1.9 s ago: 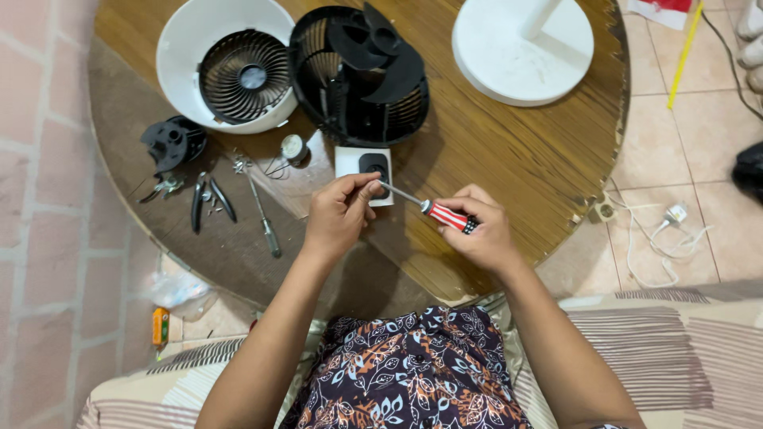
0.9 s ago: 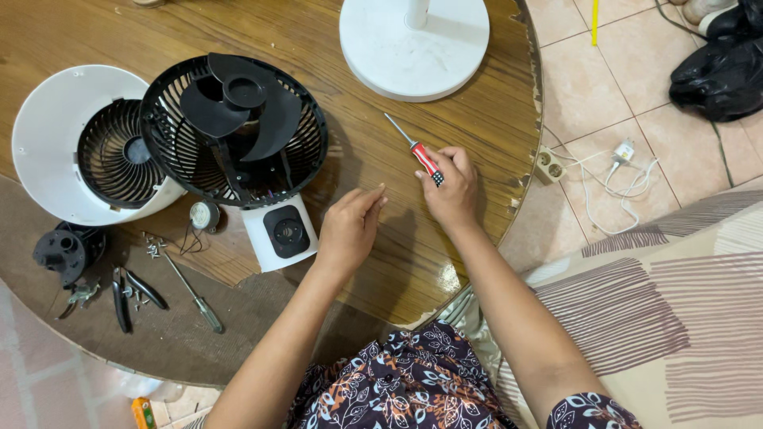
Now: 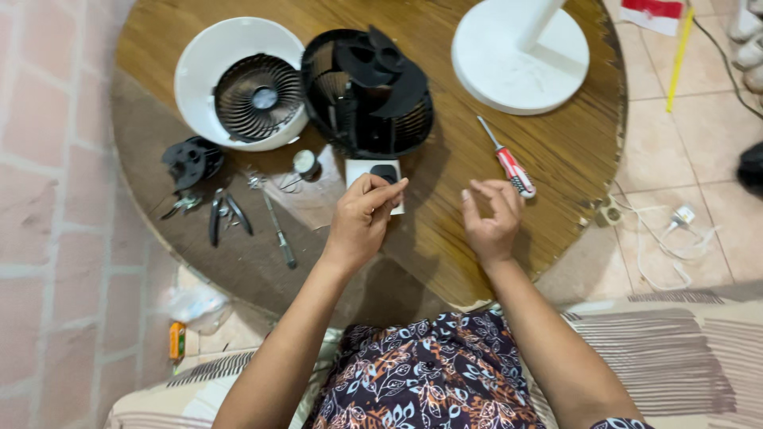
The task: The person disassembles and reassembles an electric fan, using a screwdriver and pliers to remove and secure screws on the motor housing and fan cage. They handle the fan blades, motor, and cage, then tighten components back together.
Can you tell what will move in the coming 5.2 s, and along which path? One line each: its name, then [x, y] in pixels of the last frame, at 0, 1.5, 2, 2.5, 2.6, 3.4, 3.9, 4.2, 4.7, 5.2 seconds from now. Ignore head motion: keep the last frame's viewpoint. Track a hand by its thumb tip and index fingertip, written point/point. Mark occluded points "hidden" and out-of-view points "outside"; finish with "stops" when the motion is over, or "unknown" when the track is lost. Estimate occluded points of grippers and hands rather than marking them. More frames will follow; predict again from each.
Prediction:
red and white striped screwdriver: [507, 161] [507, 161] [507, 161] [507, 161] [507, 161] [476, 169] [434, 209] [431, 189] stops
white cylindrical housing with black panel: [374, 176] [374, 176] [374, 176] [354, 188] [361, 188] [379, 162] [385, 143] [389, 139] stops
black fan cage with motor and blades: [366, 92] [366, 92] [366, 92] [366, 92] [347, 94] [355, 75] [358, 66] stops
left hand: [394, 200]/[405, 182] [229, 230]/[238, 239] [265, 229]/[260, 217] [343, 219]/[320, 174] [342, 217]/[327, 172] [365, 191]/[340, 148] [375, 172]/[345, 125] [377, 178]/[350, 120] [376, 179]/[357, 121] [377, 180]/[360, 120]
right hand: [465, 193]/[473, 185] [227, 180]/[228, 175] [280, 199]/[276, 189] [398, 193]/[400, 184] [423, 195]/[424, 188] [475, 188]/[489, 163] [442, 226]/[445, 203] [435, 208]/[438, 181] stops

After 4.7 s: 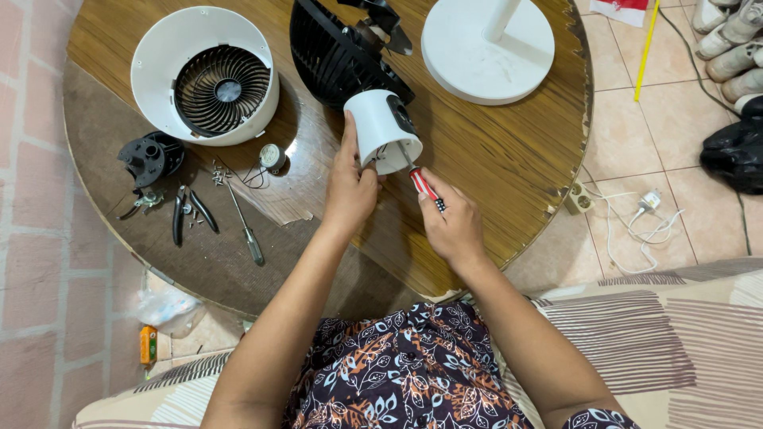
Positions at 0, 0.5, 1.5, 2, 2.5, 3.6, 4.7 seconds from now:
red and white striped screwdriver: [420, 180] [420, 182] [416, 186] [421, 195] stops
left hand: [365, 171]/[345, 112] [367, 172]/[348, 111] [370, 177]/[353, 119] [374, 180]/[355, 122] [373, 181]/[355, 125] [371, 185]/[353, 129] [370, 187]/[348, 130]
right hand: [423, 194]/[425, 170] [425, 194]/[426, 173] [417, 201]/[422, 191] [433, 191]/[417, 189] [435, 192]/[419, 192] [423, 199]/[418, 189] [414, 204]/[423, 182]

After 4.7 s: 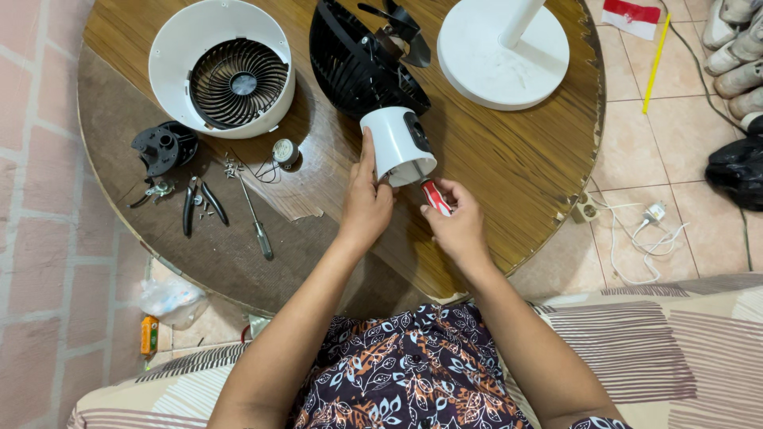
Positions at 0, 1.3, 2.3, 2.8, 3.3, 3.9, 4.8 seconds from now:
right hand: [426, 205]/[436, 184] [445, 190]/[427, 192] [434, 199]/[436, 181] [431, 204]/[438, 182] [430, 202]/[439, 180] [427, 203]/[439, 178] [432, 197]/[426, 191]

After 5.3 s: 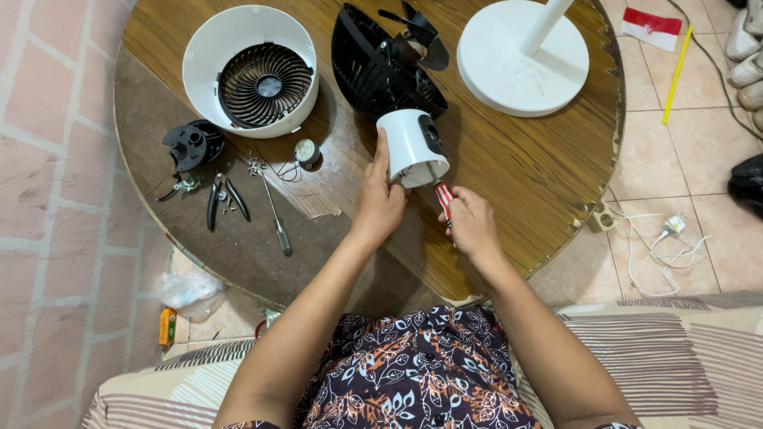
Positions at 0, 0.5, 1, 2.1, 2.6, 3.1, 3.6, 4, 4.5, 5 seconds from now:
right hand: [452, 200]/[442, 198] [460, 197]/[446, 194] [462, 196]/[448, 191] [450, 201]/[458, 180] [452, 202]/[458, 179] [455, 203]/[459, 180] [454, 202]/[458, 179] [455, 197]/[458, 181] [455, 198]/[460, 186] [452, 197]/[457, 179]

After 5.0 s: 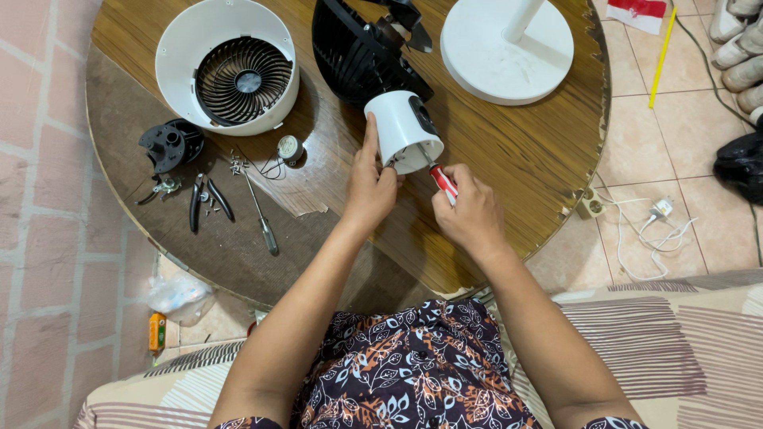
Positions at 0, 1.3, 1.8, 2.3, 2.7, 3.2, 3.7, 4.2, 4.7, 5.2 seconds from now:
right hand: [443, 189]/[447, 171] [447, 191]/[449, 172] [447, 190]/[451, 171] [448, 190]/[450, 171] [448, 194]/[447, 165] [449, 195]/[453, 160] [451, 209]/[445, 177] [446, 193]/[447, 161] [444, 190]/[446, 162] [442, 196]/[445, 166]

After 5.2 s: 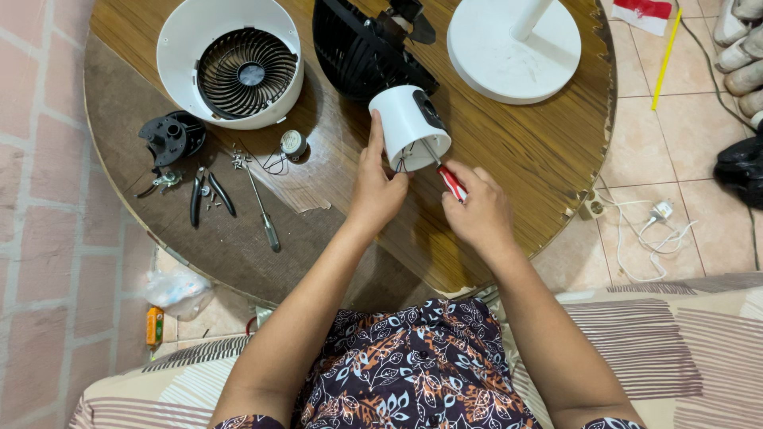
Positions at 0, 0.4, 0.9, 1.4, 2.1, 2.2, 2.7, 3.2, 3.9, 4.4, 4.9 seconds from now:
red and white striped screwdriver: [448, 178] [445, 178] [442, 183] [449, 202] [420, 209] stops
white cylindrical housing with black panel: [410, 127] [409, 128] [404, 129] [376, 146] [355, 180] [358, 180] [337, 199] [322, 201] [341, 185] [356, 188] [369, 188]
black fan cage with motor and blades: [372, 44] [371, 46] [369, 45] [362, 52] [354, 77] [356, 78] [367, 71] [368, 67] [372, 67] [358, 73] [358, 73]
left hand: [401, 174]/[371, 115] [398, 164]/[372, 111] [392, 172]/[366, 111] [356, 179]/[339, 128] [341, 196]/[335, 168] [341, 194]/[335, 168] [319, 207]/[313, 180] [292, 213]/[299, 186] [316, 195]/[306, 158] [329, 197]/[324, 161] [340, 196]/[335, 156]
right hand: [448, 196]/[451, 165] [447, 196]/[451, 169] [449, 202]/[452, 181] [463, 212]/[455, 199] [407, 168]/[411, 131] [396, 163]/[398, 130] [401, 139]/[400, 129] [410, 137]/[402, 123] [400, 135]/[400, 125] [401, 147]/[404, 142] [407, 167]/[387, 175]

